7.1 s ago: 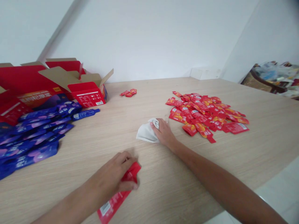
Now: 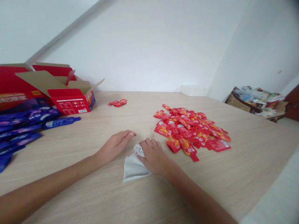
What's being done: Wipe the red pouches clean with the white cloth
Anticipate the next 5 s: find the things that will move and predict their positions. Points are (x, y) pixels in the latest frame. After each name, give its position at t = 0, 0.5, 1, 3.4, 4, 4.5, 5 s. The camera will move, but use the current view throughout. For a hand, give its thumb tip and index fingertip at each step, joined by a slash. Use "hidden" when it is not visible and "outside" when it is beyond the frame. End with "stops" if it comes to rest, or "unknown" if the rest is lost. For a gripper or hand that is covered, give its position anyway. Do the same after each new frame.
white cloth: (135, 166) (132, 161) (113, 180) (119, 174) (106, 213) (106, 199) (120, 167)
red pouch: (166, 107) (166, 107) (166, 107) (130, 130) (72, 173) (57, 196) (70, 211)
left hand: (135, 134)/(138, 137) (112, 157)/(116, 152) (120, 200)/(123, 154) (115, 189)/(123, 166) (76, 178)/(84, 181) (67, 180)/(71, 200) (75, 205)/outside
right hand: (138, 153)/(139, 147) (136, 149)/(138, 146) (125, 166)/(118, 153) (133, 123)/(131, 126) (81, 158)/(81, 159) outside/(96, 180) (119, 166)/(118, 158)

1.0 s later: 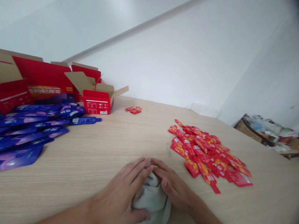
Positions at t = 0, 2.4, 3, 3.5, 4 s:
white cloth: (152, 198) (148, 190) outside (142, 218) (148, 183)
red pouch: (179, 123) (158, 143) (115, 180) (99, 203) (102, 223)
left hand: (145, 221)/(152, 169) (137, 206)/(148, 181) (118, 187)/(118, 192) (110, 188)/(103, 210) (107, 217)/outside
right hand: (161, 184)/(148, 167) (162, 137)/(159, 140) (125, 167)/(118, 167) outside/(126, 192) (142, 180)/(141, 170)

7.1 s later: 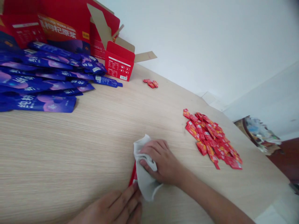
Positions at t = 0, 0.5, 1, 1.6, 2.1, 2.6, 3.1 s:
white cloth: (146, 168) (140, 184) (156, 165) (151, 139) (144, 158) (170, 138) (169, 139)
red pouch: hidden (145, 156) (144, 163) (143, 171) (137, 174) (144, 167) (139, 175)
right hand: (141, 163)/(139, 155) (138, 185)/(135, 176) (154, 152)/(151, 144) (152, 136)/(150, 132) (143, 152)/(141, 147) (176, 134)/(173, 131) (175, 133)/(171, 130)

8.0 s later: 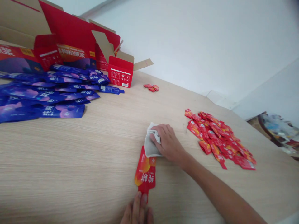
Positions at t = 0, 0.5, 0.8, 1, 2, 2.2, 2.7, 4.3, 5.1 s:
white cloth: (152, 142) (151, 147) (169, 137) (173, 143) (172, 146) (171, 147) (171, 152) (173, 151) (179, 148)
red pouch: hidden hidden hidden (144, 168) (130, 144) (156, 128) hidden (222, 129) (222, 129)
right hand: (152, 138)/(151, 134) (150, 144)/(149, 140) (172, 132)/(170, 128) (176, 136)/(174, 133) (175, 139)/(174, 135) (173, 142)/(174, 135) (173, 142)/(171, 134) (174, 151)/(174, 143) (179, 142)/(176, 137)

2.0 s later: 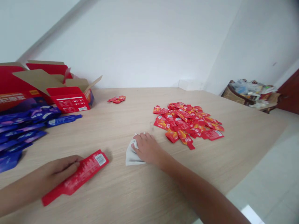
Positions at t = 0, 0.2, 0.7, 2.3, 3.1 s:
white cloth: (133, 154) (132, 155) (133, 161) (133, 158) (139, 153)
red pouch: (79, 175) (108, 143) hidden (182, 114) (182, 114)
left hand: (80, 158)/(84, 164) (99, 138)/(104, 143) unknown
right hand: (133, 146)/(135, 141) (133, 149)/(134, 141) (133, 149)/(130, 141) (135, 158)/(134, 150) (137, 147)/(136, 143)

